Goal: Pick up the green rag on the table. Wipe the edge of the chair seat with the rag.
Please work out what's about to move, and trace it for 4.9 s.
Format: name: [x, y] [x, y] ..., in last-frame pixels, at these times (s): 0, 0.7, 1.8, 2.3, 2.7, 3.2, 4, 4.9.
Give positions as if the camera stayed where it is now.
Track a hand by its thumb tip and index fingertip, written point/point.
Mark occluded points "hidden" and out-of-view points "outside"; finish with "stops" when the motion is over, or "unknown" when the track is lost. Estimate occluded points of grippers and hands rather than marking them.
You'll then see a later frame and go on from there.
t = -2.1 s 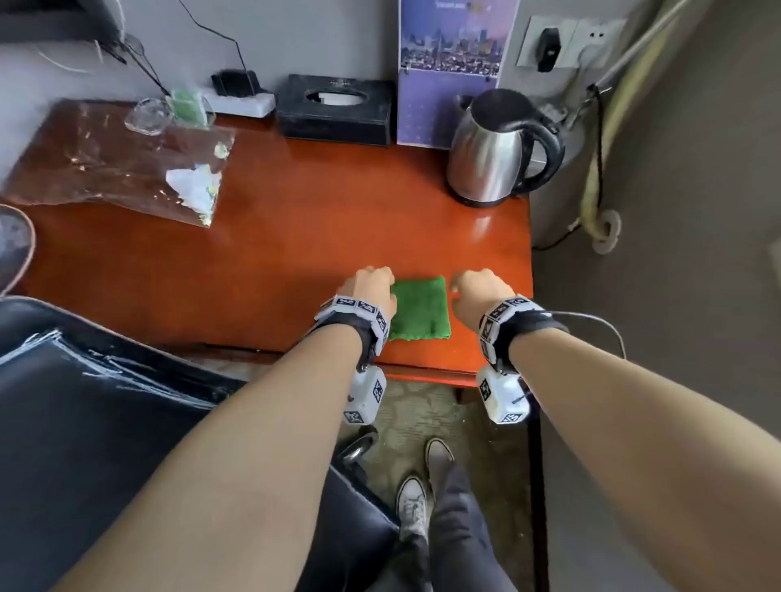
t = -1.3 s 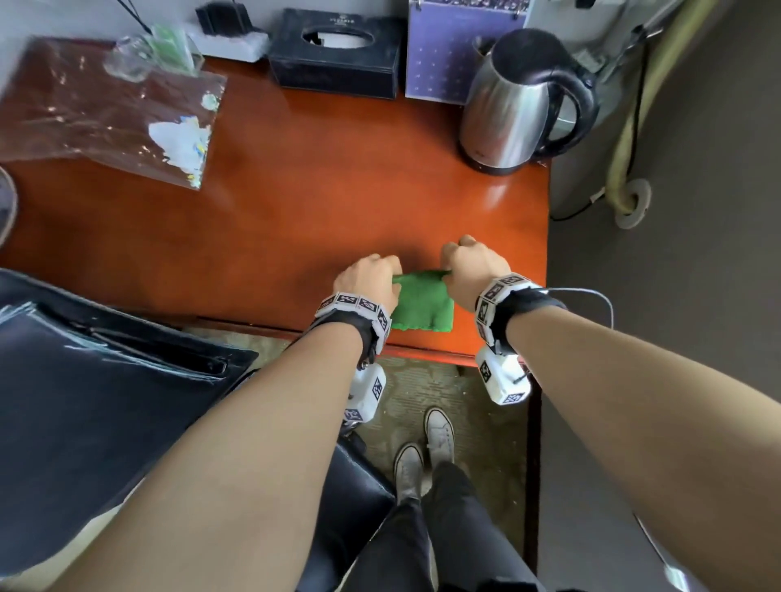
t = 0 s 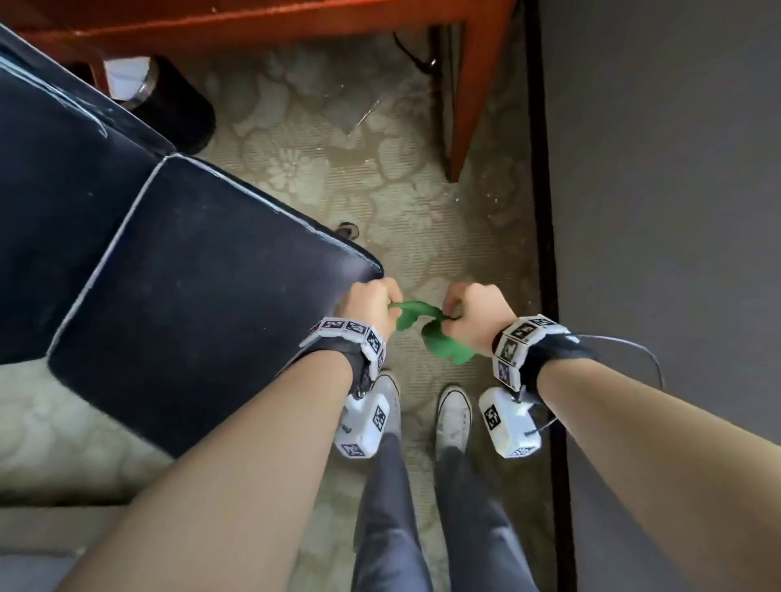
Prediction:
green rag: [434, 330] [411, 303] [364, 254] [382, 275] [372, 267] [369, 268] [368, 270] hidden
left hand: [395, 310]/[398, 309] [354, 297]/[351, 269] [344, 310]/[341, 261] [331, 300]/[324, 254] [340, 299]/[327, 254] [343, 297]/[328, 251] [329, 287]/[323, 248] [320, 278]/[298, 237]
right hand: [444, 326]/[447, 318] [414, 281]/[417, 283] [364, 269]/[363, 266] [387, 264]/[390, 262] [375, 265]/[372, 260] [367, 257]/[363, 255] [363, 254]/[360, 251] [350, 245]/[348, 246]

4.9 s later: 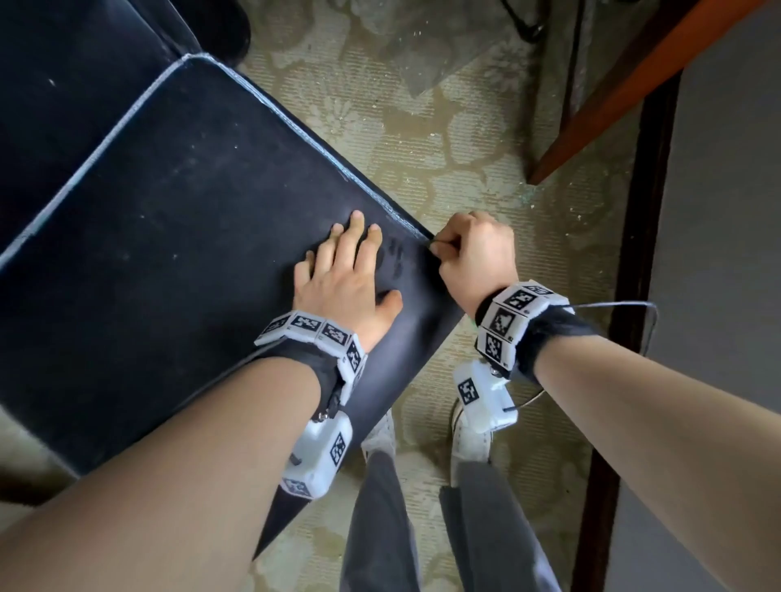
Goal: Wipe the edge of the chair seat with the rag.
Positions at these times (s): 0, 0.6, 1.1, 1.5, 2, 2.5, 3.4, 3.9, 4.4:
green rag: hidden hidden [469, 321] hidden hidden hidden [405, 231] [396, 220] [388, 215]
left hand: [394, 291]/[372, 223] [387, 290]/[374, 222] [370, 287]/[369, 224] [384, 287]/[360, 221] [379, 287]/[363, 219] [379, 292]/[362, 220] [373, 295]/[364, 218] [373, 246]/[317, 180] [373, 246]/[313, 183]
right hand: [443, 248]/[440, 249] [437, 252]/[438, 252] [452, 256]/[442, 252] [425, 243]/[423, 243] [416, 234]/[413, 233] [405, 221]/[402, 221] [410, 237]/[409, 234] [405, 222]/[403, 220] [399, 218]/[397, 215]

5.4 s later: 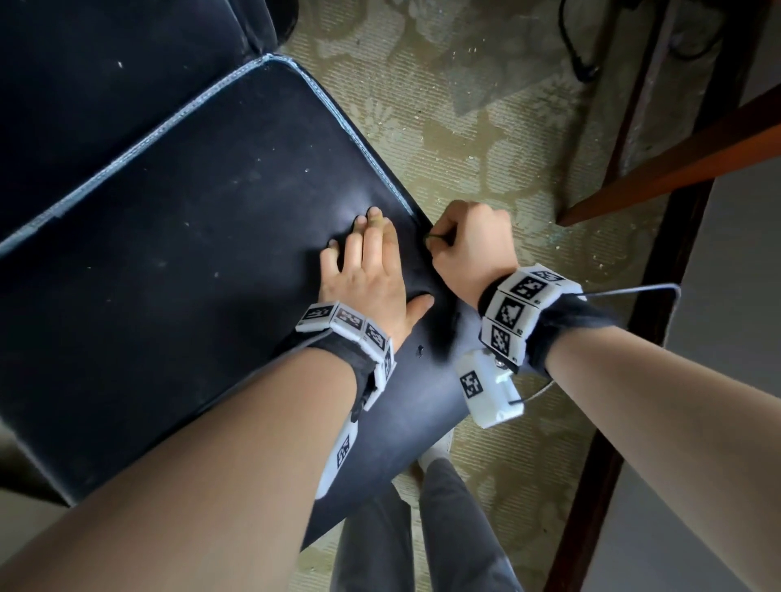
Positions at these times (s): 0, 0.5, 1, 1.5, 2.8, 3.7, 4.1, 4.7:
green rag: hidden hidden hidden [480, 288] [444, 266] [446, 273] [466, 309] [442, 259]
left hand: [423, 305]/[376, 228] [424, 301]/[379, 223] [413, 296]/[378, 236] [425, 307]/[380, 231] [387, 265]/[358, 193] [383, 257]/[349, 171] [390, 266]/[356, 178] [387, 265]/[355, 178]
right hand: [442, 242]/[434, 243] [437, 235]/[429, 239] [408, 197]/[406, 199] [440, 229]/[433, 238] [438, 253]/[439, 249] [412, 209]/[411, 210] [427, 238]/[424, 239] [410, 196]/[408, 199]

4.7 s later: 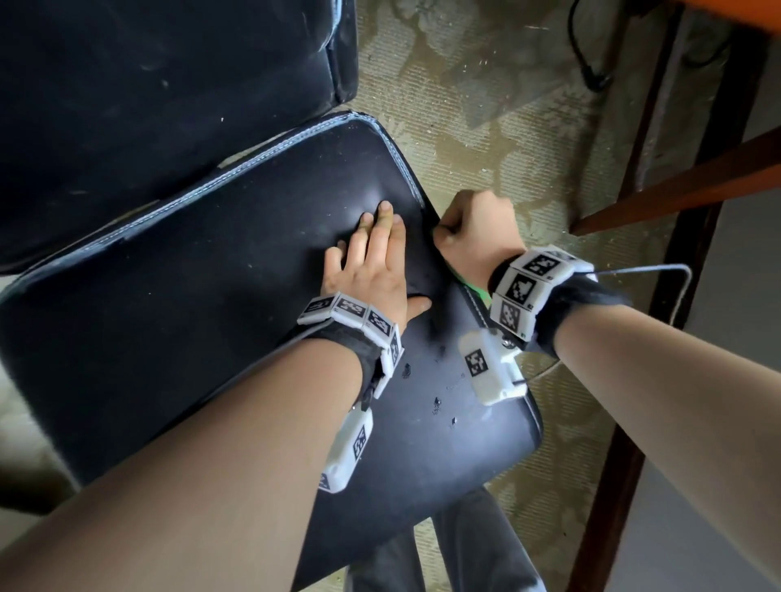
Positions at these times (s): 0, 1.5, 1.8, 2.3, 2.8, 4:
left hand: [425, 299]/[393, 216] [419, 300]/[388, 227] [427, 300]/[395, 218] [423, 298]/[392, 219] [415, 288]/[390, 214] [400, 235]/[365, 159]
right hand: [447, 232]/[444, 234] [413, 182]/[410, 182] [430, 209]/[431, 213] [425, 198]/[422, 198] [418, 184]/[420, 185] [421, 190]/[417, 189]

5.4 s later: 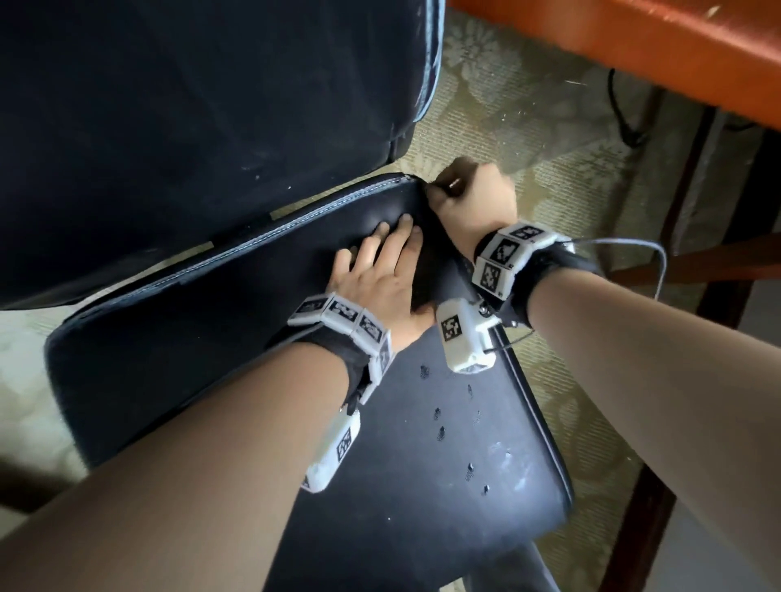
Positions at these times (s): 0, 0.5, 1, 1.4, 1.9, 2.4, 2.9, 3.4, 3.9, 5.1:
green rag: hidden [456, 243] [448, 233] [475, 192] [466, 200] [449, 214] [480, 216] [459, 221] [414, 186] [440, 224]
left hand: [437, 300]/[416, 223] [361, 286]/[357, 227] [354, 287]/[359, 226] [357, 290]/[358, 228] [322, 298]/[326, 239] [318, 304]/[327, 241] [308, 304]/[313, 251] [304, 308]/[314, 251] [303, 315]/[303, 253] [291, 319]/[288, 253]
right hand: [435, 191]/[436, 189] [432, 182]/[431, 179] [426, 172]/[439, 165] [391, 186]/[397, 181] [385, 183]/[395, 174] [360, 200]/[362, 198] [390, 196]/[400, 183] [369, 202]/[375, 188] [406, 195]/[420, 184] [347, 205]/[358, 196]

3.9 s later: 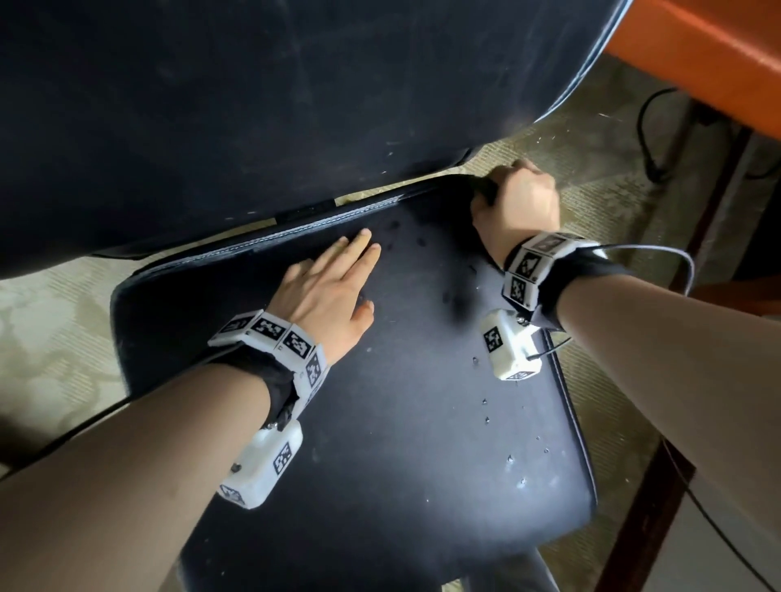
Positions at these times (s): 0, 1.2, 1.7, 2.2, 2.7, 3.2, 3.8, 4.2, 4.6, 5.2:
green rag: [483, 187] [508, 224] [468, 228] [452, 228] [461, 231] [478, 257] [557, 308] [574, 355] [519, 318] [434, 260]
left hand: [369, 295]/[375, 237] [358, 297]/[362, 235] [333, 302]/[341, 242] [334, 307]/[341, 245] [328, 310]/[336, 249] [327, 314]/[337, 250] [450, 341]/[470, 277] [452, 327]/[465, 273] [323, 341]/[325, 278] [278, 325]/[304, 268]
right hand: [477, 194]/[487, 186] [423, 196]/[430, 190] [382, 221]/[386, 215] [362, 216]/[371, 217] [383, 216]/[390, 205] [463, 185]/[467, 177] [540, 279]/[536, 271] [558, 302]/[553, 299] [492, 259]/[495, 253] [350, 226]/[354, 210]

